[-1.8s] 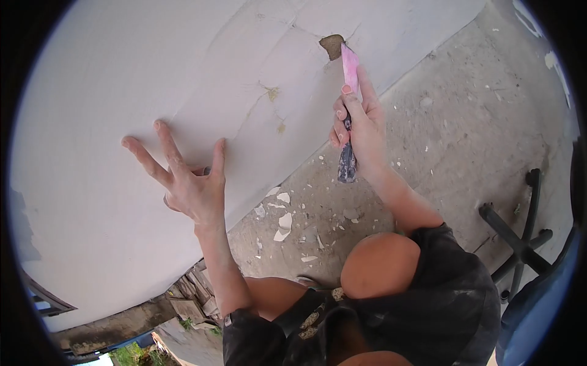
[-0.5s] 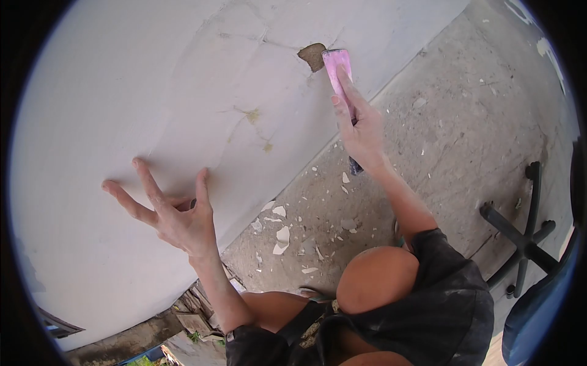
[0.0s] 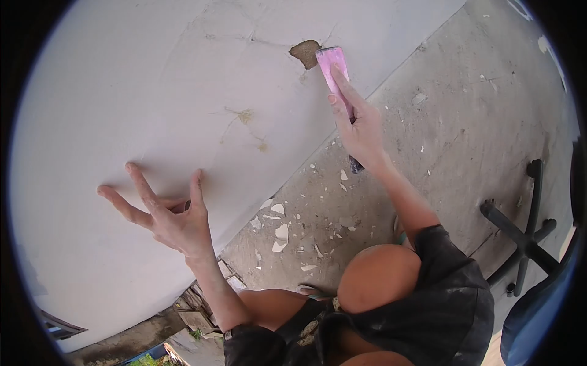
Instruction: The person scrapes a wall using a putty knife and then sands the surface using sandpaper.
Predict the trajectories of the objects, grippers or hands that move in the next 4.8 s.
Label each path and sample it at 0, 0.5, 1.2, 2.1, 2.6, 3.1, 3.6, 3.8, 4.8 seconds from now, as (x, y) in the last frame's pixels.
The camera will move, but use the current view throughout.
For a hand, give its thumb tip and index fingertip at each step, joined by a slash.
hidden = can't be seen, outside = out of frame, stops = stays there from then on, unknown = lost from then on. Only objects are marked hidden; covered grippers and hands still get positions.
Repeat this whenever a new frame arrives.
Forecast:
pink putty knife with dark handle: (345, 104) (350, 102) (352, 103) (348, 95) (346, 92) (384, 99) (365, 98) (356, 90) (353, 83)
right hand: (332, 99)/(335, 70) (336, 94)/(337, 65) (337, 96)/(338, 67) (329, 89)/(331, 60) (328, 87)/(328, 60) (393, 80)/(367, 69) (366, 114)/(361, 87) (353, 107)/(347, 82) (352, 101)/(345, 79)

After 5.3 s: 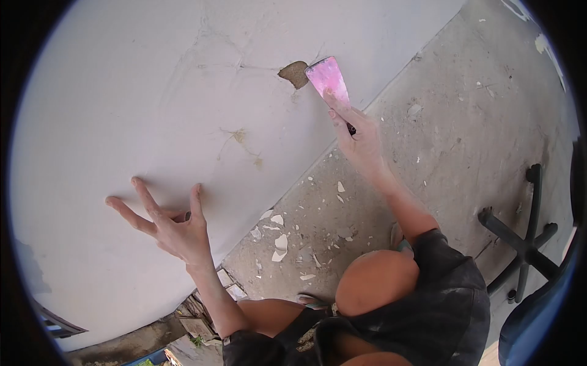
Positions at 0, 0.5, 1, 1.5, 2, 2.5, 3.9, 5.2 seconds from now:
pink putty knife with dark handle: (339, 102) (340, 106) (337, 85) (340, 108) (341, 104) (342, 100) (351, 99) (254, 232)
reddish-brown sandpaper sheet with pale backing: (182, 217) (180, 218) (181, 218) (182, 216) (182, 216) (181, 216) (181, 222) (293, 246)
left hand: (194, 186)/(135, 177) (190, 183)/(129, 176) (191, 185)/(131, 175) (195, 186)/(137, 176) (196, 184)/(135, 175) (192, 182)/(132, 172) (190, 187)/(140, 176) (223, 237)/(240, 216)
right hand: (336, 115)/(327, 89) (330, 110)/(323, 88) (335, 109)/(327, 86) (335, 122)/(328, 99) (337, 116)/(328, 92) (336, 109)/(328, 84) (347, 107)/(349, 73) (307, 260)/(291, 244)

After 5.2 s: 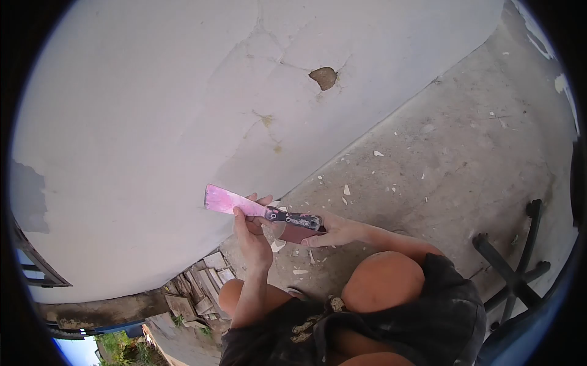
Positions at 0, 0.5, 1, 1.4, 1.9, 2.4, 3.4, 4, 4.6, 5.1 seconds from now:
pink putty knife with dark handle: (261, 210) (229, 241) (232, 243) (238, 243) (322, 229) (350, 230) (288, 234) (263, 238) (257, 240) (245, 246)
reddish-brown sandpaper sheet with pale backing: (293, 232) (383, 37) (371, 158) (456, 243) (371, 219) (371, 219) (308, 220) (280, 225) (275, 228) (318, 119)
left hand: (233, 209)/(252, 194) (211, 230)/(233, 234) (215, 229)/(234, 234) (223, 226)/(242, 233) (333, 223)/(330, 224) (360, 237)/(352, 227) (297, 229)/(302, 225) (270, 232)/(276, 225) (264, 235)/(268, 231) (242, 234)/(254, 233)
right hand: (304, 246)/(293, 230) (387, 43)/(396, 28) (322, 82)/(316, 58) (406, 177)/(406, 171) (349, 162)/(357, 162) (366, 246)/(372, 230) (317, 261)/(297, 241) (294, 249)/(275, 232) (290, 243)/(266, 234) (296, 130)/(294, 99)

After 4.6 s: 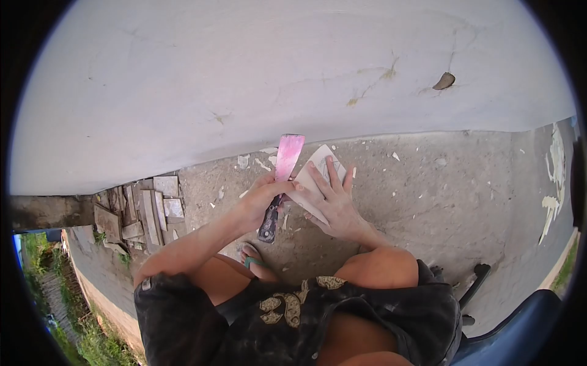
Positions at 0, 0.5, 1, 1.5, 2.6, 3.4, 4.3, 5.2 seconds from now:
pink putty knife with dark handle: (281, 186) (270, 187) (240, 176) (237, 174) (251, 178) (238, 178) (212, 185) (207, 167)
reddish-brown sandpaper sheet with pale backing: (318, 181) (439, 111) (362, 92) (378, 100) (392, 95) (426, 85) (405, 84) (369, 80)
left hand: (297, 183)/(297, 180) (277, 172)/(284, 176) (236, 165)/(250, 164) (234, 165)/(246, 166) (250, 169)/(262, 173) (235, 171)/(247, 173) (208, 179)/(222, 182) (202, 158)/(216, 159)
right hand: (314, 203)/(298, 183) (418, 105)/(437, 84) (337, 99)/(334, 78) (358, 108)/(363, 86) (368, 100)/(376, 78) (364, 90)/(364, 67) (374, 90)/(379, 66) (318, 93)/(325, 67)

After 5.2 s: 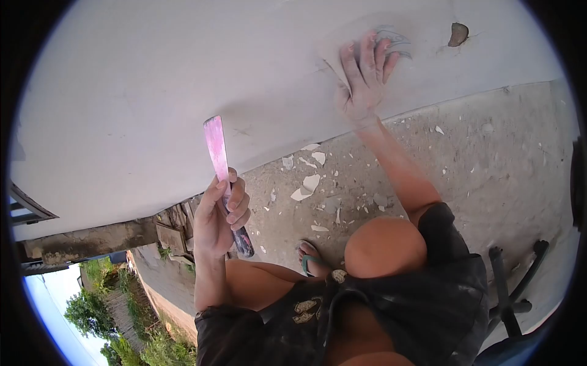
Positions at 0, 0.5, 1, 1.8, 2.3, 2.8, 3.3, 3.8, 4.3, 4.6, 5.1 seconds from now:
pink putty knife with dark handle: (226, 186) (218, 190) (207, 192) (176, 224) (170, 251) (173, 253) (175, 242) (177, 242) (176, 243) (176, 237) (181, 224)
reddish-brown sandpaper sheet with pale backing: (365, 57) (308, 102) (286, 135) (250, 65) (167, 59) (251, 97) (251, 68) (265, 86) (254, 115) (282, 108) (315, 90)
left hand: (219, 178)/(233, 176) (212, 184)/(226, 180) (202, 182)/(213, 178) (164, 216)/(170, 207) (159, 243)/(157, 237) (164, 247)/(161, 242) (167, 235)/(165, 228) (168, 235)/(166, 227) (168, 237)/(166, 229) (168, 230)/(167, 223) (173, 218)/(173, 210)
right hand: (321, 86)/(319, 56) (296, 118)/(279, 109) (295, 140)/(276, 139) (255, 98)/(227, 86) (210, 92)/(178, 95) (270, 103)/(241, 98) (269, 95)/(251, 81) (286, 103)/(256, 96) (264, 130)/(250, 117) (292, 118)/(268, 114) (323, 106)/(304, 90)

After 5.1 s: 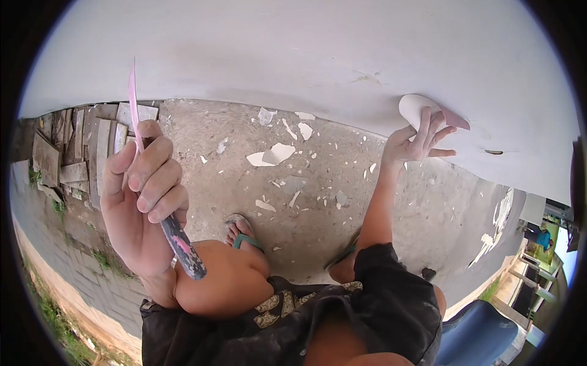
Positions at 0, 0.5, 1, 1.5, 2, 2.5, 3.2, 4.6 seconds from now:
pink putty knife with dark handle: (150, 174) (122, 204) (116, 215) (151, 154) (134, 230) (150, 246) (176, 218) (169, 217)
reddish-brown sandpaper sheet with pale backing: (432, 113) (420, 118) (373, 111) (415, 162) (427, 133) (419, 135) (411, 124) (426, 147)
left hand: (125, 146)/(142, 125) (100, 179)/(106, 158) (90, 189)/(98, 169) (125, 130)/(138, 114) (104, 216)/(112, 200) (120, 230)/(130, 224) (143, 197)/(158, 188) (140, 193)/(156, 185)
right hand: (420, 123)/(426, 104) (399, 123)/(405, 103) (369, 123)/(366, 108) (414, 166)/(409, 159) (431, 126)/(418, 126) (421, 126)/(413, 131) (407, 112)/(402, 116) (436, 149)/(426, 140)

